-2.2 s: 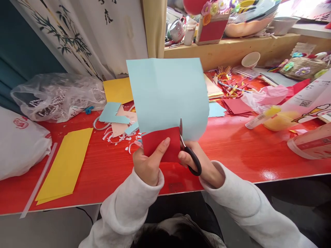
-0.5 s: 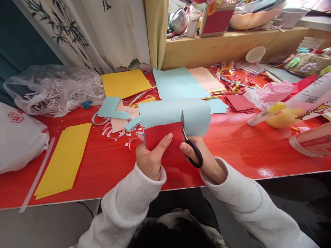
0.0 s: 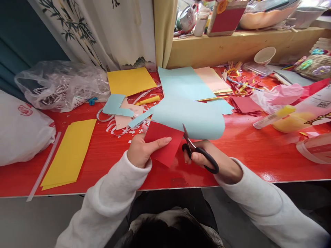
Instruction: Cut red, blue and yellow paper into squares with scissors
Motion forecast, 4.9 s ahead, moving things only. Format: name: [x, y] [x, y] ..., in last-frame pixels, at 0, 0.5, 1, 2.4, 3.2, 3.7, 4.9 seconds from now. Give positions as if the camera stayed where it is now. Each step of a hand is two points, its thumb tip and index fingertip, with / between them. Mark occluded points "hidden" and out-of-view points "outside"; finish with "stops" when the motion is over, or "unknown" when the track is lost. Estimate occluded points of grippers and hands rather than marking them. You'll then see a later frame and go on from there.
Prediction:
black-handled scissors: [195, 149] [194, 159] [193, 160] [189, 160] [189, 160] [189, 158] [187, 156]
red paper square: [163, 143] [157, 143] [157, 142] [156, 141] [157, 142] [158, 143] [160, 146]
large light blue paper sheet: [189, 118] [226, 113] [226, 110] [183, 120] [181, 122] [182, 125] [182, 128]
left hand: [174, 137]/[170, 131] [168, 143]/[166, 137] [167, 144]/[167, 135] [167, 143]/[166, 133] [167, 145]/[168, 136] [168, 146]/[167, 138] [170, 150]/[170, 142]
right hand: [190, 155]/[192, 163] [185, 168]/[197, 172] [185, 168]/[194, 174] [177, 167]/[198, 176] [176, 167]/[197, 176] [175, 163]/[196, 175] [173, 161]/[192, 173]

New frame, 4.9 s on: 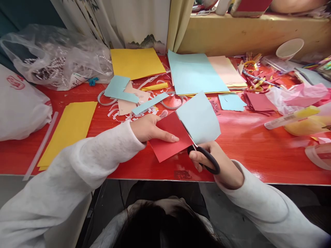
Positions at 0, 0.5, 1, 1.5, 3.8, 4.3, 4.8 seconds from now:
black-handled scissors: [199, 149] [197, 148] [196, 148] [197, 151] [188, 142] [191, 142] [195, 143]
red paper square: [170, 136] [170, 138] [169, 141] [167, 142] [171, 131] [187, 133] [172, 117]
large light blue paper sheet: [199, 118] [202, 119] [209, 116] [207, 114] [202, 98] stops
light blue paper square: hidden hidden hidden hidden hidden [206, 137] [217, 137]
left hand: [181, 141]/[181, 133] [181, 143]/[181, 132] [179, 143]/[179, 137] [177, 148]/[178, 140] [183, 128]/[173, 123] [191, 130]/[182, 124] [164, 114]/[157, 125]
right hand: [185, 153]/[200, 168] [185, 152]/[198, 169] [184, 154]/[199, 170] [186, 154]/[201, 172] [190, 144]/[187, 140] [204, 140]/[200, 144] [234, 142]/[225, 145]

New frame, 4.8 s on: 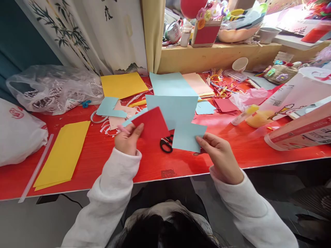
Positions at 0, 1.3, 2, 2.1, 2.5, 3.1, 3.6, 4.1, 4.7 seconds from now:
red paper square: [152, 125] [131, 118] [155, 138] [166, 142] [168, 129] [168, 129] [168, 131] stops
large light blue paper sheet: [173, 109] [168, 110] [191, 94] [186, 93] [165, 98] [173, 114] [172, 116] [167, 114] [167, 115]
light blue paper square: [188, 136] hidden hidden hidden [202, 109] stops
left hand: [145, 124]/[141, 133] [127, 121]/[123, 119] [149, 129]/[147, 127] [161, 132]/[159, 131] [165, 128]/[159, 119] [161, 128]/[158, 129] [161, 128]/[160, 133] [163, 130]/[163, 137] [165, 131]/[162, 137]
right hand: [197, 138]/[194, 142] [185, 109]/[184, 108] [213, 81]/[202, 79] [207, 81]/[197, 79] [179, 116]/[173, 119] [175, 124]/[172, 120] [175, 123]/[173, 121] [179, 119]/[174, 125] [177, 122]/[172, 125]

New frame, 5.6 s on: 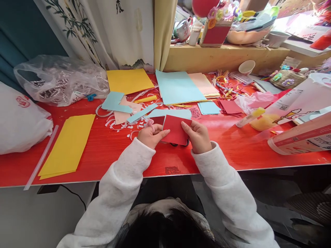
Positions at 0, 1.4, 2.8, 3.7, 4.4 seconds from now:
red paper square: [176, 130] [173, 134] [171, 135] [169, 127] [154, 132]
large light blue paper sheet: [173, 114] [170, 113] [168, 116] [193, 118] [200, 100]
left hand: [172, 130]/[168, 132] [166, 125]/[163, 123] [165, 125]/[162, 123] [163, 138]/[167, 129] [156, 134]/[144, 145]
right hand: [182, 123]/[178, 120] [178, 126]/[176, 124] [178, 127]/[177, 128] [187, 126]/[185, 122] [200, 127]/[204, 113]

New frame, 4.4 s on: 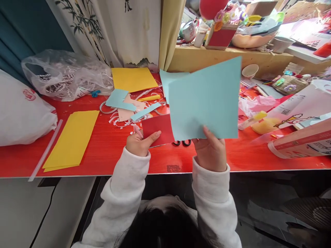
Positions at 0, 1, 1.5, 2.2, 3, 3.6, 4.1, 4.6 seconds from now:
black-handled scissors: [181, 143] [195, 152] [178, 160] [180, 158] [178, 155] stops
red paper square: [158, 130] [143, 126] [143, 126] [153, 130] [154, 130] [156, 133] stops
large light blue paper sheet: [205, 101] [173, 97] [176, 92] [194, 93] [193, 93] [195, 100] [193, 100] [185, 111]
left hand: [159, 132]/[148, 142] [145, 128]/[129, 146] [148, 127]/[144, 133] [155, 131]/[153, 137] [157, 131]/[157, 136] [159, 133]/[159, 139] [159, 134]/[159, 140] unknown
right hand: [204, 126]/[208, 114] [196, 159]/[194, 152] [179, 172]/[171, 154] [181, 167]/[167, 151] [175, 162]/[172, 157] [175, 160]/[171, 155] [171, 159]/[168, 152] [172, 157]/[170, 151]

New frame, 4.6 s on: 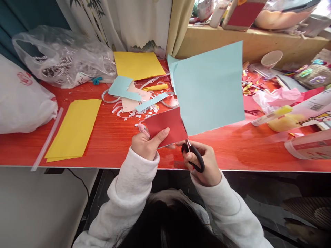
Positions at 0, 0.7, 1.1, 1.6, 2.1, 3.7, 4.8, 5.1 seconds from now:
black-handled scissors: [191, 150] [193, 149] [193, 148] [193, 146] [192, 143] [183, 136] stops
red paper square: [166, 127] [167, 129] [169, 129] [168, 129] [168, 130] hidden [225, 94] [183, 101]
large light blue paper sheet: [199, 102] [187, 118] [183, 114] [187, 123] [178, 100] [183, 116] stops
light blue paper square: hidden hidden hidden hidden hidden hidden [226, 112] [211, 95]
right hand: [183, 153]/[179, 146] [184, 151]/[181, 148] [183, 150]/[180, 147] [185, 148]/[184, 151] [186, 146]/[183, 149] [177, 143]/[179, 132] [245, 86]/[240, 98] [223, 89]/[219, 98]

